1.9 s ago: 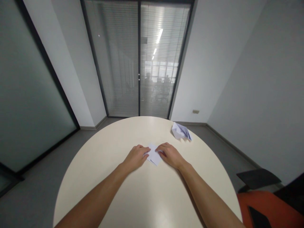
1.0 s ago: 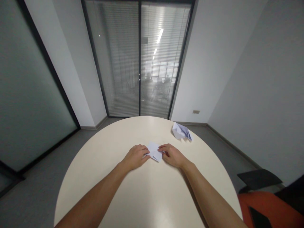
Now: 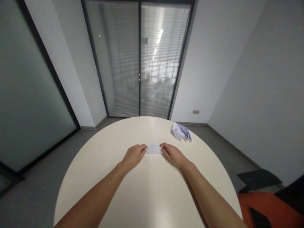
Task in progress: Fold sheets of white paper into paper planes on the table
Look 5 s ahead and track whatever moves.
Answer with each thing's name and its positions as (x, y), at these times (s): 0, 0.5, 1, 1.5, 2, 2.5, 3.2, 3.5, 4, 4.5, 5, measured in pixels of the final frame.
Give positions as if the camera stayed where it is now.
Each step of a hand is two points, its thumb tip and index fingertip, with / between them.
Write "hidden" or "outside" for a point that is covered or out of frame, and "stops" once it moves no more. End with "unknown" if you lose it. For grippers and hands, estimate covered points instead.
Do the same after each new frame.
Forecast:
left hand: (145, 150)/(147, 149) (144, 151)/(151, 147) (145, 153)/(151, 154) (152, 157)/(152, 155) (150, 157)/(153, 153) (151, 157)/(153, 154) (148, 155)/(149, 151) (148, 155)/(149, 151) (148, 154)/(149, 151) (147, 150)/(148, 147) (147, 149)/(149, 142)
right hand: (162, 149)/(160, 148) (163, 151)/(157, 147) (159, 154)/(153, 150) (157, 158)/(153, 152) (157, 157)/(152, 153) (156, 158)/(154, 157) (161, 155)/(159, 157) (163, 155)/(162, 157) (162, 153)/(159, 153) (162, 146)/(160, 146) (159, 147)/(158, 147)

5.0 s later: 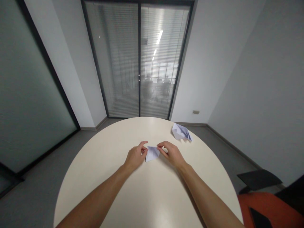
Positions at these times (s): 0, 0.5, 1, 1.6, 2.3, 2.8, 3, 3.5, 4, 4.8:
left hand: (146, 150)/(148, 143) (147, 150)/(148, 149) (148, 153)/(149, 151) (151, 158)/(154, 155) (151, 158)/(154, 153) (151, 158)/(153, 158) (152, 158)/(153, 161) (151, 160)/(151, 164) (148, 154)/(148, 154) (146, 154)/(147, 149)
right hand: (158, 148)/(157, 147) (154, 157)/(152, 155) (155, 158)/(151, 157) (155, 159)/(150, 153) (155, 161)/(153, 147) (155, 160)/(152, 148) (156, 156)/(151, 149) (155, 162)/(152, 148) stops

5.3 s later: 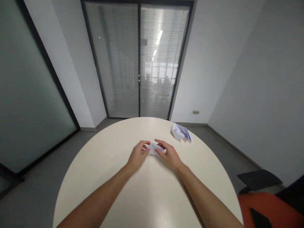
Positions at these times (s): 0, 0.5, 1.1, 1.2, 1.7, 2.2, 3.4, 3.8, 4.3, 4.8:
left hand: (149, 149)/(151, 144) (150, 149)/(152, 150) (151, 148)/(153, 149) (151, 148)/(153, 149) (147, 145)/(148, 145) (142, 141)/(142, 141) (144, 143)/(145, 143) (148, 152)/(151, 150) (151, 156)/(152, 155) (149, 155)/(151, 148)
right hand: (157, 150)/(155, 140) (156, 150)/(154, 149) (156, 149)/(154, 149) (156, 149)/(154, 148) (159, 146)/(157, 144) (165, 140)/(164, 139) (158, 153)/(157, 139) (156, 156)/(151, 149) (153, 160)/(151, 149) (152, 161)/(151, 148)

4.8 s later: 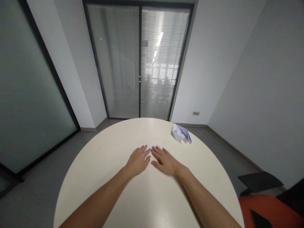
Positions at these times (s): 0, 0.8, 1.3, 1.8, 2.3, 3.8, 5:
left hand: (149, 156)/(150, 149) (149, 156)/(151, 149) (149, 156)/(150, 150) (150, 159)/(151, 149) (149, 157)/(150, 149) (144, 152)/(145, 148) (141, 150)/(145, 148)
right hand: (152, 163)/(151, 149) (153, 162)/(152, 150) (152, 162)/(151, 150) (152, 162)/(151, 149) (151, 162)/(150, 150) (161, 156)/(158, 152) (162, 151)/(160, 146)

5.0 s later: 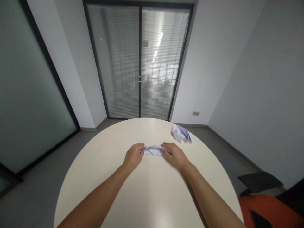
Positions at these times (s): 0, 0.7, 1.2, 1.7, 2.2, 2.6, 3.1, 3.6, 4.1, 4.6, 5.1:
folded white paper sheet: (153, 151) (154, 147) (159, 139) (165, 132) (166, 130) (168, 132) (168, 132) (168, 132) (168, 132) (154, 143) (154, 152)
left hand: (142, 150)/(146, 148) (148, 153)/(149, 146) (147, 154)/(148, 150) (147, 153)/(148, 149) (147, 153)/(148, 149) (148, 155)/(148, 146) (151, 156)/(149, 147) unknown
right hand: (163, 150)/(161, 146) (161, 152)/(158, 148) (164, 146)/(162, 144) (163, 139)/(164, 135) (166, 136)/(168, 131) (153, 148)/(156, 143) (155, 153)/(158, 144) (156, 152)/(158, 144) (168, 144)/(171, 138) (168, 143)/(165, 141) (164, 146)/(162, 147)

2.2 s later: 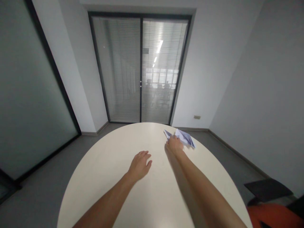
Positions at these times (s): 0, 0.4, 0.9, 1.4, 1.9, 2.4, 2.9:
folded white paper sheet: (169, 136) (171, 138) (171, 138) (171, 138) (171, 138) (158, 149) (158, 160)
right hand: (169, 142)/(171, 137) (157, 155)/(159, 150) (159, 160)/(162, 151) (160, 160)/(162, 151) (171, 150)/(174, 145) (172, 150)/(169, 148) (168, 154)/(166, 155)

